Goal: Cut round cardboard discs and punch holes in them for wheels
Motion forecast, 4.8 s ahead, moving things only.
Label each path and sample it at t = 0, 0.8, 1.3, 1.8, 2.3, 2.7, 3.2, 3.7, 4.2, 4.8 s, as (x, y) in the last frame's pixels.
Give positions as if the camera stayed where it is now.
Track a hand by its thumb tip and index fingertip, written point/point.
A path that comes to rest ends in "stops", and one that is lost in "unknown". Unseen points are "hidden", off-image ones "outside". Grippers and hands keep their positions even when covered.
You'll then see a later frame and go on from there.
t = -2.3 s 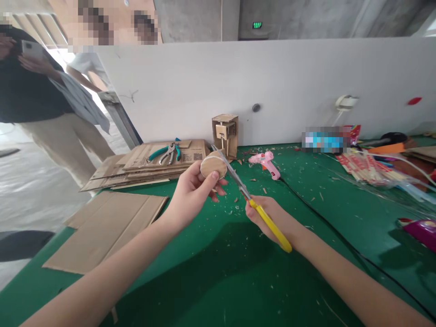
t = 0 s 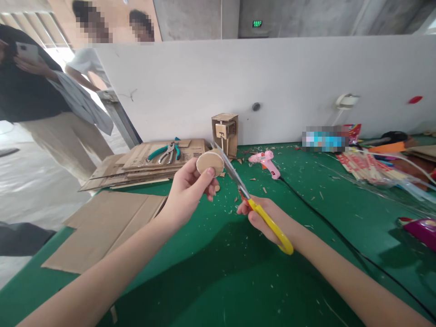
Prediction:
right hand: (244, 215)/(246, 218) (241, 208)/(247, 219) (239, 209)/(258, 220) (249, 206)/(248, 218) (239, 214)/(243, 215) (238, 215)/(242, 215) (239, 215)/(243, 216) (241, 214)/(244, 216) (247, 218)/(240, 215) (242, 215)/(245, 219)

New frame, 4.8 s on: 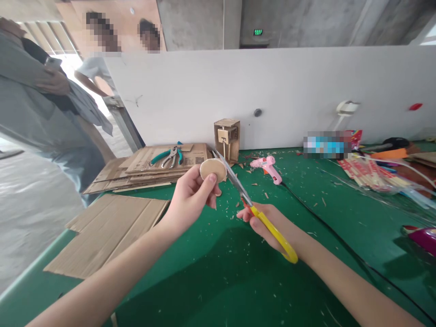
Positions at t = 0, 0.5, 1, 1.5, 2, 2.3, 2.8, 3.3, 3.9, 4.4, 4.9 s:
right hand: (245, 221)/(247, 225) (242, 217)/(259, 228) (251, 213)/(253, 225) (248, 222)/(250, 222) (247, 219)/(249, 222) (245, 215)/(250, 225) (242, 214)/(262, 226) (244, 213)/(249, 222) (244, 219)/(247, 219) (243, 213)/(259, 224) (244, 216)/(252, 222)

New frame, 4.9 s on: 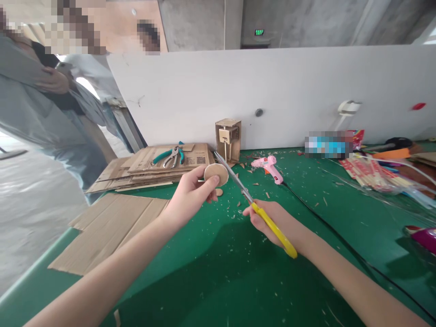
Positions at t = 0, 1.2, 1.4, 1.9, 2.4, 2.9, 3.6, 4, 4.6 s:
right hand: (246, 216)/(253, 221) (246, 218)/(250, 221) (246, 217)/(250, 221) (245, 215)/(258, 227) (243, 215)/(264, 225) (244, 216)/(248, 216) (246, 214)/(251, 221) (247, 212)/(253, 223) (245, 212)/(254, 226)

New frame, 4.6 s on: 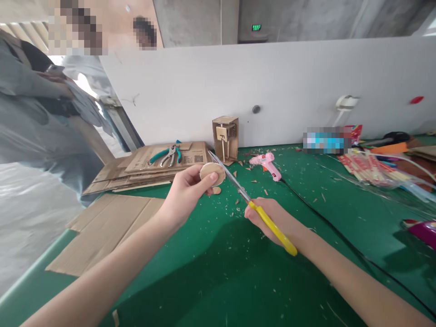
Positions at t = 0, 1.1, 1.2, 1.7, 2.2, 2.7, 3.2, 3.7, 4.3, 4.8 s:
right hand: (243, 210)/(252, 224) (245, 218)/(251, 222) (245, 218)/(251, 223) (242, 213)/(253, 226) (246, 209)/(253, 225) (244, 216)/(250, 222) (244, 215)/(247, 219) (244, 218)/(249, 221) (242, 212)/(252, 224) (241, 212)/(261, 221)

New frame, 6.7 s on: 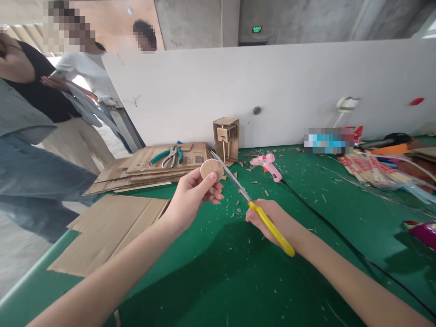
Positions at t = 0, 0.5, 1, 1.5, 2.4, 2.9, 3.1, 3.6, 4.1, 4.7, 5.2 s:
left hand: (218, 173)/(217, 180) (217, 173)/(217, 179) (213, 176)/(207, 178) (215, 173)/(206, 179) (214, 175)/(212, 178) (215, 175)/(212, 179) (215, 175)/(212, 180) (211, 172)/(208, 172) (216, 174)/(210, 171) (215, 172)/(211, 172) (219, 176)/(216, 175)
right hand: (243, 211)/(254, 225) (245, 208)/(261, 226) (245, 214)/(250, 223) (247, 217)/(253, 226) (244, 213)/(250, 223) (242, 211)/(262, 224) (243, 208)/(256, 223) (243, 207)/(244, 215) (240, 209)/(243, 213) (239, 212)/(243, 215) (238, 212)/(249, 218)

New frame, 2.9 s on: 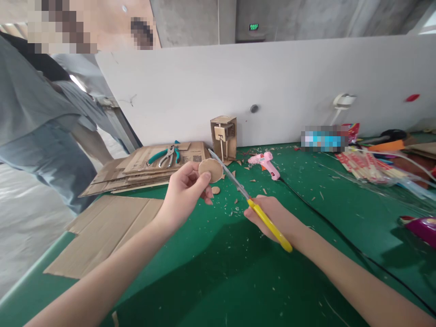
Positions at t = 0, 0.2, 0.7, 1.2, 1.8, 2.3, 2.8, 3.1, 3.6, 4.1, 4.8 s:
yellow and red handled scissors: (249, 201) (250, 198) (249, 195) (247, 199) (246, 200) (247, 202) (259, 184) (265, 178) (326, 166) (322, 173) (316, 183)
large round cardboard disc: (211, 171) (211, 171) (204, 168) (206, 168) (204, 167) (207, 170) (197, 173) (201, 181) (205, 190) (208, 198) (213, 198)
left hand: (213, 174)/(210, 178) (212, 174)/(210, 179) (209, 171)/(206, 171) (214, 173)/(208, 170) (213, 171)/(208, 171) (216, 175)/(214, 174) (205, 175)/(197, 172) (216, 208)/(217, 202) (201, 201)/(210, 194) (213, 194)/(215, 182) (201, 200)/(210, 200)
right hand: (240, 210)/(261, 222) (241, 206)/(255, 222) (241, 206)/(243, 214) (239, 208)/(242, 212) (238, 211)/(241, 213) (237, 210)/(248, 217) (246, 190)/(251, 209) (254, 187)/(262, 196) (316, 172)/(322, 177) unknown

